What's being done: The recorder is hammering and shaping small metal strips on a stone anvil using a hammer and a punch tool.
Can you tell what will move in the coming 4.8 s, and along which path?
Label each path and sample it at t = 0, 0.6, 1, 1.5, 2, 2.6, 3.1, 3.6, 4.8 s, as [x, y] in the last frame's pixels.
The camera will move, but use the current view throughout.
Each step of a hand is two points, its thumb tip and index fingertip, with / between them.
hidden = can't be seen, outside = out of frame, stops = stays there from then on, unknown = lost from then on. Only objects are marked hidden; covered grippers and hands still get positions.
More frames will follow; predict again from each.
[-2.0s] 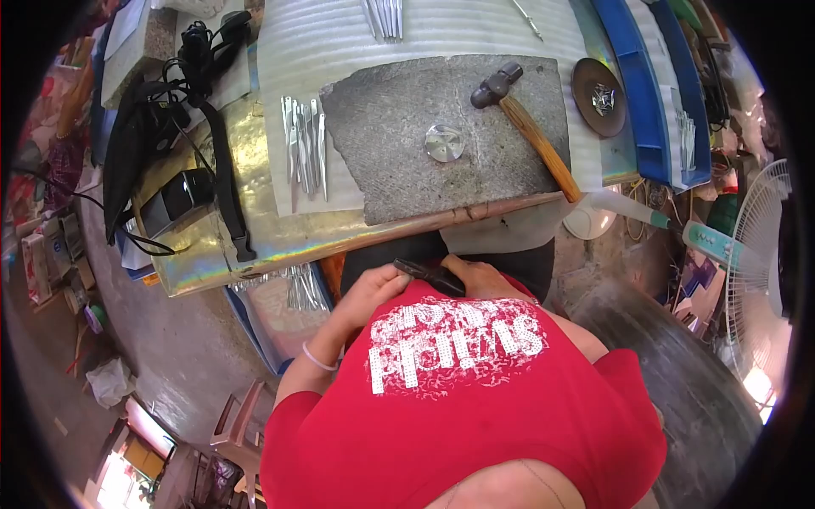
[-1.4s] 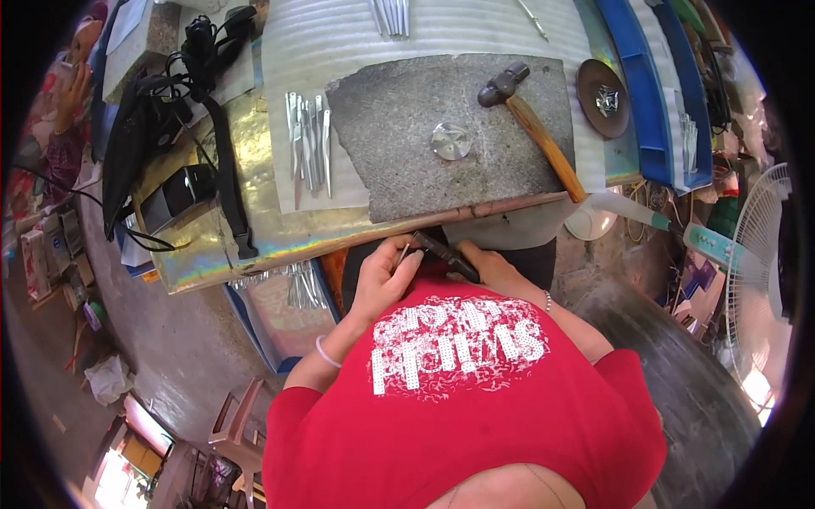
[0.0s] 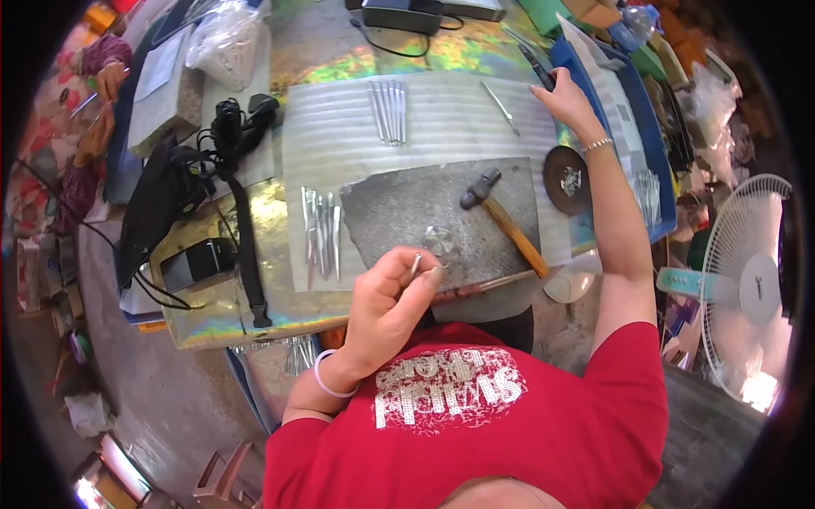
ball-peen hammer with wooden handle: [503, 220] [503, 220] [503, 220] [503, 220] [503, 220] [503, 220] [535, 211] [575, 163] [556, 205]
silver metal compass leg: [415, 266] [430, 230] [437, 232] [437, 231] [382, 239] [380, 219] [381, 255] [338, 277] [407, 236]
left hand: [433, 275]/[434, 274] [445, 236]/[450, 242] [451, 238]/[454, 247] [455, 238]/[464, 235] [381, 241]/[392, 241] [383, 239]/[379, 230] [358, 282]/[351, 280] [326, 290]/[324, 282] [428, 259]/[439, 249]
right hand: [532, 87]/[555, 77] [476, 249]/[463, 229] [475, 246]/[469, 226] [513, 196]/[518, 190] outside [565, 203]/[563, 178] [534, 229]/[540, 208] [572, 174]/[577, 168] [526, 240]/[520, 232]

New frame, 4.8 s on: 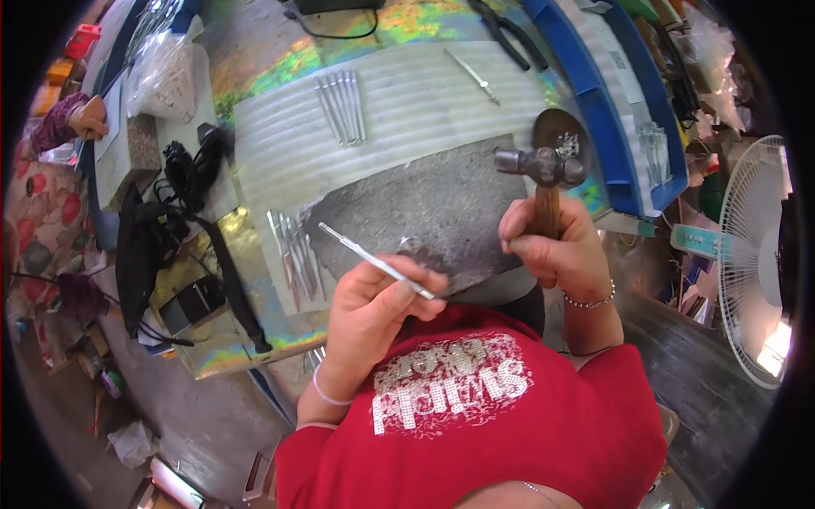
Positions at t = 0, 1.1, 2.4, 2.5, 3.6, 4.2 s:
ball-peen hammer with wooden handle: [546, 204] [486, 256] [456, 228] [462, 224] [485, 232] [484, 233]
silver metal compass leg: [376, 261] [385, 264] [325, 275] [327, 273] [353, 275] [357, 290]
left hand: [402, 284]/[414, 267] [401, 283]/[417, 273] [362, 280]/[361, 269] [365, 277]/[363, 265] [389, 267]/[389, 261] [391, 272]/[389, 262]
right hand: [514, 245]/[508, 234] [457, 302]/[451, 284] [447, 253]/[445, 213] [454, 249]/[450, 212] [461, 256]/[461, 233] [462, 255]/[459, 229]

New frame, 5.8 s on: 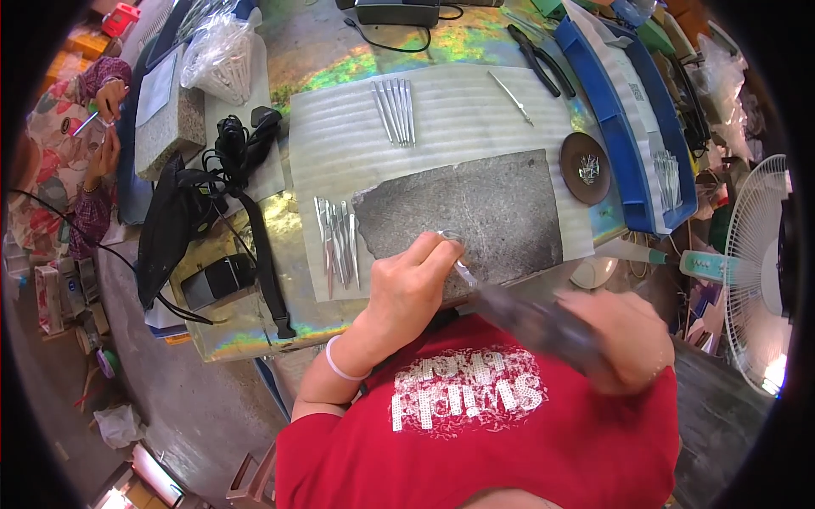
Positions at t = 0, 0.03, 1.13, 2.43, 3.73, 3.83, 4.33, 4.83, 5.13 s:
ball-peen hammer with wooden handle: [560, 333] [607, 360] [510, 195] stops
silver metal compass leg: [457, 263] [459, 262] [381, 217] [468, 260] [471, 296] [473, 296] [395, 265] [442, 258] [461, 301]
silver compass leg with needle tip: [511, 97] [511, 97] [511, 97] [481, 253] [480, 294] [482, 293] [539, 113] [525, 93] [525, 93]
left hand: [432, 269]/[452, 253] [432, 269]/[452, 253] [411, 237]/[411, 208] [463, 280]/[461, 263] [488, 273]/[471, 278] [487, 275]/[474, 277] [392, 263]/[377, 248] [419, 258]/[420, 258] [457, 301]/[457, 291]
right hand: [573, 349]/[571, 309] [586, 362]/[592, 320] [528, 191]/[525, 157] [476, 266]/[482, 250] [480, 235]/[487, 247] [482, 236]/[489, 248] [516, 67]/[523, 75] [472, 260]/[459, 244] [462, 262]/[459, 259]

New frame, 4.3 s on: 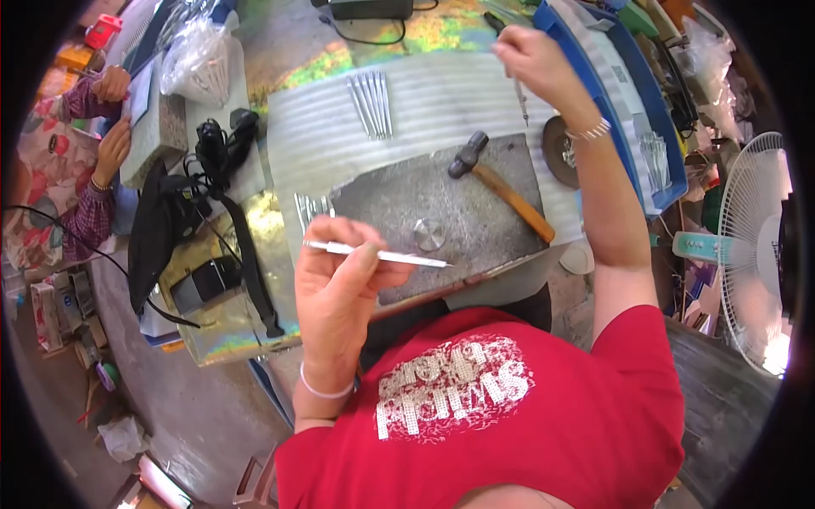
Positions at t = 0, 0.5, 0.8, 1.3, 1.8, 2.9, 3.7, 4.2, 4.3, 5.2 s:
ball-peen hammer with wooden handle: [500, 188] [500, 188] [500, 188] [500, 188] [500, 188] [500, 219] [597, 156] [561, 131] [560, 128] [563, 188]
silver metal compass leg: [376, 253] [424, 245] [447, 288] [445, 280] [329, 192] [345, 107] stops
silver metal compass leg: hidden hidden hidden hidden hidden hidden [288, 260] [347, 267] [353, 271] [378, 255]
silver compass leg with needle tip: [521, 97] [507, 78] stops
left hand: [371, 250]/[355, 236] [400, 246]/[401, 245] [442, 288]/[441, 279] [439, 282]/[442, 271] [306, 167]/[321, 160] [304, 249]/[293, 223] [310, 272]/[285, 249] [369, 269]/[361, 251] [373, 265]/[365, 250] [407, 270]/[415, 254]
right hand: [494, 51]/[503, 59] [452, 244]/[438, 228] [443, 247]/[441, 244] [433, 241]/[432, 242] [456, 233]/[458, 189] [495, 234]/[496, 219] [590, 165]/[587, 162] [566, 145]/[570, 143] [565, 145]/[569, 142] [534, 217]/[533, 209]

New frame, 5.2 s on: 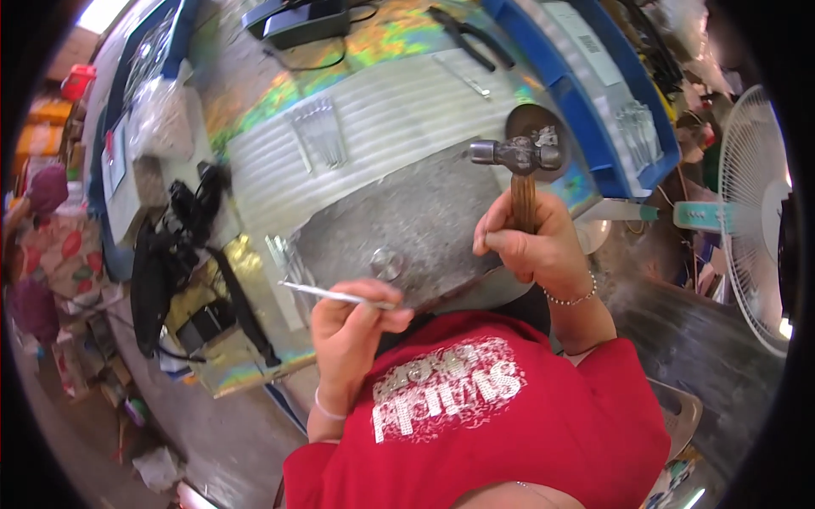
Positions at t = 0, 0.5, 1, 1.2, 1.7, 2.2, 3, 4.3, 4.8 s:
ball-peen hammer with wooden handle: [522, 197] [450, 244] [457, 266] [455, 268] [407, 295] [398, 254] [453, 240] [451, 239] [428, 277]
silver metal compass leg: [337, 295] [353, 292] [366, 290] [369, 290] [349, 294] [304, 304] [333, 284] [340, 283] [390, 306]
left hand: [368, 305]/[374, 289] [366, 302]/[385, 287] [370, 297]/[387, 286] [367, 293]/[387, 284] [356, 296]/[373, 288] [321, 306]/[327, 299] [369, 274]/[372, 271] [371, 271]/[372, 270] [383, 293]/[385, 277]
right hand: [490, 237]/[490, 226] [426, 297]/[422, 287] [419, 305]/[422, 290] [414, 303]/[416, 292] [404, 315]/[402, 282] [407, 279]/[393, 236] [443, 259]/[437, 239] [440, 259]/[438, 238] [419, 313]/[411, 289]

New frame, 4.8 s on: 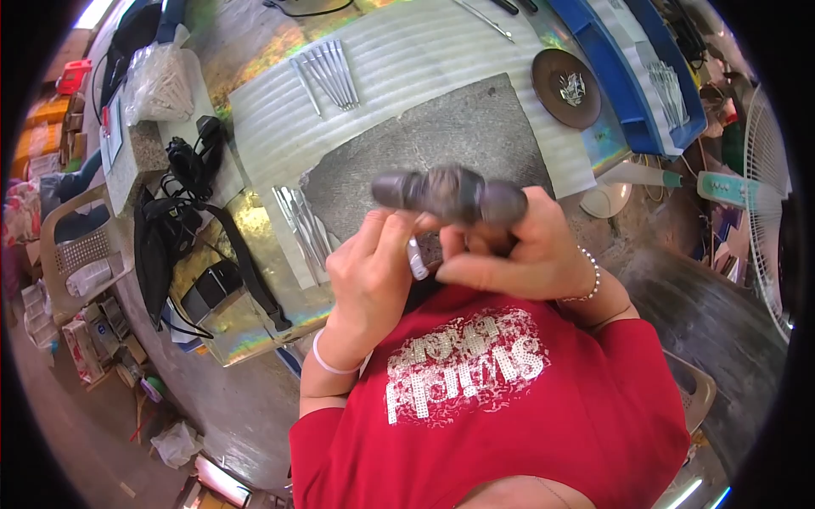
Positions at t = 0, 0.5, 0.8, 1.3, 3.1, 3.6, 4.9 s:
ball-peen hammer with wooden handle: [465, 216] [454, 240] [484, 280] [632, 449] [469, 158] stops
silver metal compass leg: [415, 256] [428, 231] [426, 226] [434, 226] [359, 194] [351, 227] [441, 240]
silver compass leg with needle tip: [485, 19] [485, 19] [485, 19] [485, 19] [485, 19] [466, 4] [449, 236]
left hand: [407, 242]/[410, 222] [412, 235]/[418, 220] [411, 230]/[417, 220] [413, 237]/[423, 216] [380, 213]/[383, 190] [376, 240]/[382, 228] [428, 263]/[424, 249]
right hand: [452, 260]/[443, 232] [492, 263]/[468, 212] [528, 295]/[504, 259] [589, 387]/[602, 342] [510, 139]/[496, 100] [476, 5]/outside [429, 258]/[435, 233]

